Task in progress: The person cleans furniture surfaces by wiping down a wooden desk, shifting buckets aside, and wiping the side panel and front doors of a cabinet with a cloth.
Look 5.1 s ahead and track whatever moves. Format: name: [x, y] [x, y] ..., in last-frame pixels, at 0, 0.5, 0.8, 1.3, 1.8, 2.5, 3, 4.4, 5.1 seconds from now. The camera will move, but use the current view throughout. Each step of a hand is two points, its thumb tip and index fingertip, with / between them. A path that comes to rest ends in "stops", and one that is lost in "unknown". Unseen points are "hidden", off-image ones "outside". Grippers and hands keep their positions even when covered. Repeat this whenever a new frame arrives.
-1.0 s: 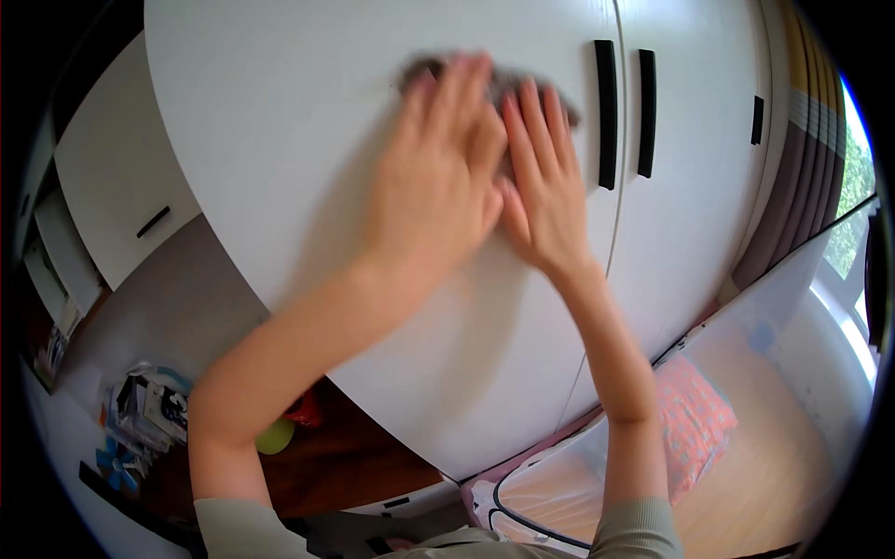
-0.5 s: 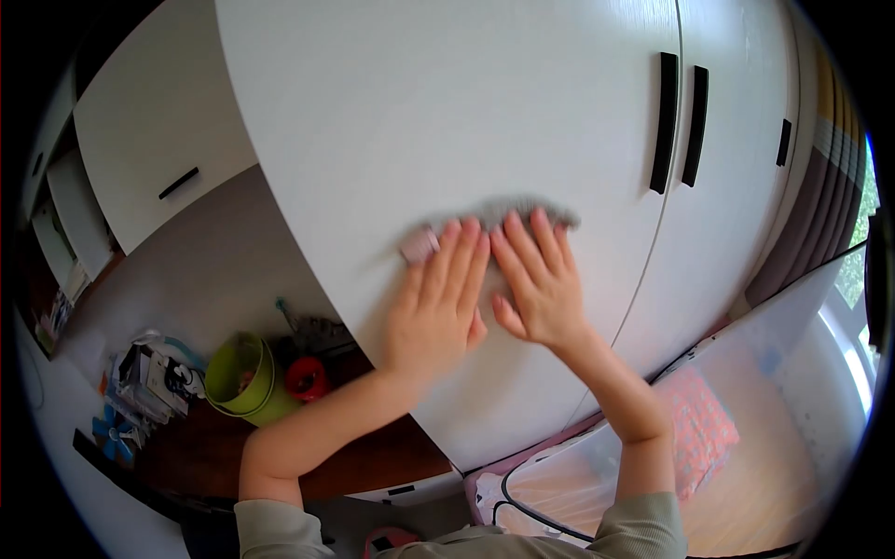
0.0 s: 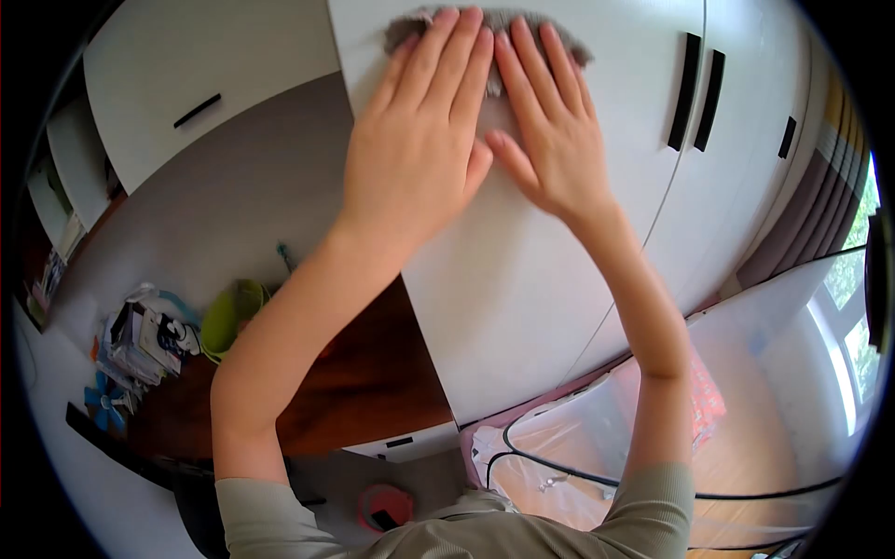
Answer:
gray and pink cleaning cloth: [489, 48] [458, 312] [475, 266] [537, 223] [583, 216] [594, 285] [664, 166] [570, 341] [540, 296]
left hand: [465, 128]/[490, 37] [457, 350]/[445, 313] [469, 317]/[459, 264] [537, 279]/[527, 226] [572, 275]/[580, 217] [579, 321]/[590, 286] [650, 211]/[662, 167] [547, 362]/[564, 340] [530, 328]/[531, 297]
right hand: [478, 134]/[498, 42] [457, 348]/[451, 309] [472, 309]/[469, 258] [526, 277]/[538, 217] [571, 261]/[582, 212] [581, 314]/[595, 278] [648, 202]/[667, 159] [550, 362]/[570, 334] [518, 340]/[533, 291]

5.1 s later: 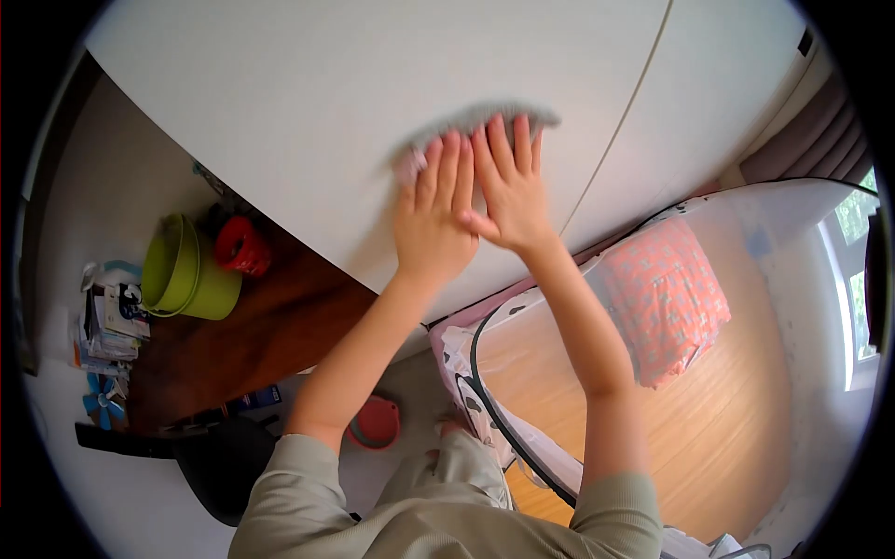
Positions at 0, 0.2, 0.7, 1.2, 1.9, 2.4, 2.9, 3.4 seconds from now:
gray and pink cleaning cloth: [475, 141] [476, 239] [402, 138] [396, 264] [407, 255] [433, 297] [468, 270] [492, 264]
left hand: [468, 194]/[458, 142] [464, 268]/[467, 237] [417, 202]/[380, 145] [404, 295]/[386, 266] [411, 288]/[399, 260] [435, 326]/[428, 300] [455, 298]/[460, 270] [480, 303]/[491, 265]
right hand: [445, 215]/[464, 134] [458, 277]/[472, 230] [391, 223]/[390, 134] [397, 301]/[385, 260] [409, 292]/[399, 254] [440, 322]/[434, 295] [458, 296]/[466, 266] [482, 294]/[491, 261]

